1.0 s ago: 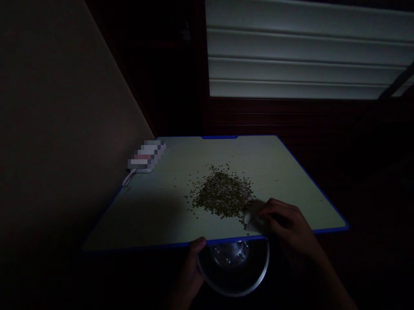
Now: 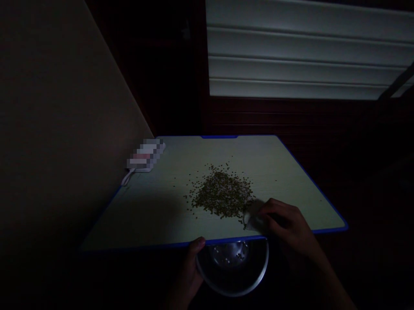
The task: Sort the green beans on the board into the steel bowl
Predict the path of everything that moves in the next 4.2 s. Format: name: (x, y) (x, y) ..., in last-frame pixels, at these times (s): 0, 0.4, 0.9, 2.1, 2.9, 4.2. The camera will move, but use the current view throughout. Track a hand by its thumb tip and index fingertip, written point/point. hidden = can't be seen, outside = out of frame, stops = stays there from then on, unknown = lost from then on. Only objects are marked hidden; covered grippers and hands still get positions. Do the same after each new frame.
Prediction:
right hand: (265, 218)/(259, 219) (263, 218)/(256, 218) (262, 226)/(256, 226) (263, 223)/(257, 225) (264, 218)/(258, 218) (257, 225)/(246, 215)

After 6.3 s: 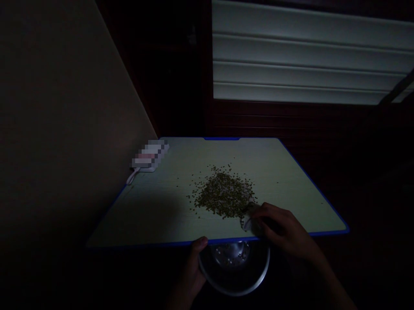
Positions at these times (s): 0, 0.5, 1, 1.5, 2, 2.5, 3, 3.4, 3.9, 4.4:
right hand: (261, 224)/(253, 220) (261, 229)/(252, 223) (260, 224)/(249, 216) (259, 229)/(249, 223) (263, 218)/(255, 211) (261, 221)/(252, 213) (260, 224)/(250, 218) (260, 227)/(250, 222) (263, 222)/(254, 212) (260, 222)/(253, 213)

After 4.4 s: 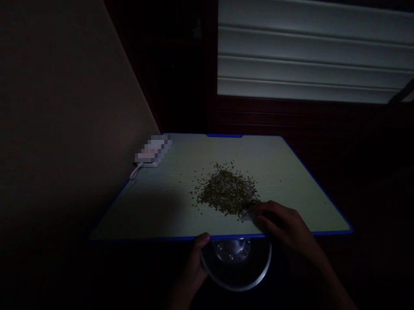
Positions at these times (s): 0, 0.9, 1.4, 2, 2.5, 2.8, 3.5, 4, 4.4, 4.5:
clear plastic scraper: (252, 216) (246, 226) (246, 226) (248, 215) (243, 221) (242, 221) (238, 222) (237, 228) stops
right hand: (261, 221)/(254, 212) (260, 229)/(254, 224) (261, 231)/(254, 225) (262, 221)/(252, 211) (262, 226)/(250, 219) (261, 227)/(248, 218) (257, 228)/(246, 215) (257, 232)/(251, 233) stops

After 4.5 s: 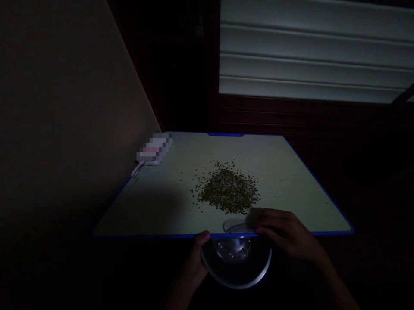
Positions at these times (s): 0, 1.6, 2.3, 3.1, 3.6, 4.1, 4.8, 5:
clear plastic scraper: (239, 226) (286, 182) (279, 185) (272, 188) (265, 198) (264, 205) (256, 205) (251, 209)
right hand: (259, 232)/(254, 232) (291, 194)/(301, 183) unknown

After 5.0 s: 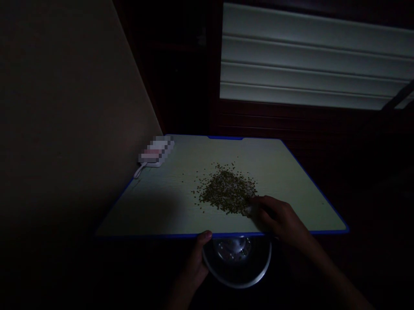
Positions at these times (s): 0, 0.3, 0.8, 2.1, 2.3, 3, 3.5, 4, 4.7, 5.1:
clear plastic scraper: (251, 209) (249, 212) (257, 209) (260, 220) (259, 220) (258, 223) (258, 223) (256, 216) stops
right hand: (261, 212)/(251, 202) (258, 214)/(247, 203) (268, 210)/(261, 207) (266, 217)/(260, 219) (265, 218)/(258, 219) (263, 220)/(255, 221) (263, 221)/(255, 221) (262, 214)/(255, 212) stops

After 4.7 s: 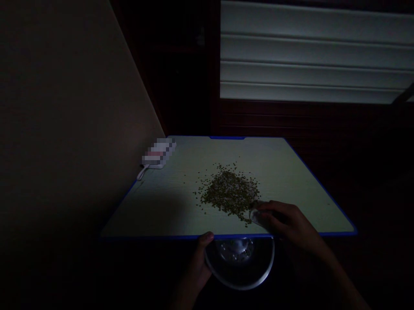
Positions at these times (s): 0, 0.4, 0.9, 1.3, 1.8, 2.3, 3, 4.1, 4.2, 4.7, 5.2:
right hand: (264, 216)/(257, 213) (263, 216)/(257, 211) (263, 217)/(256, 214) (263, 220)/(256, 217) (264, 218)/(260, 216) (263, 221)/(258, 216) (268, 216)/(261, 205) (266, 220)/(264, 216) stops

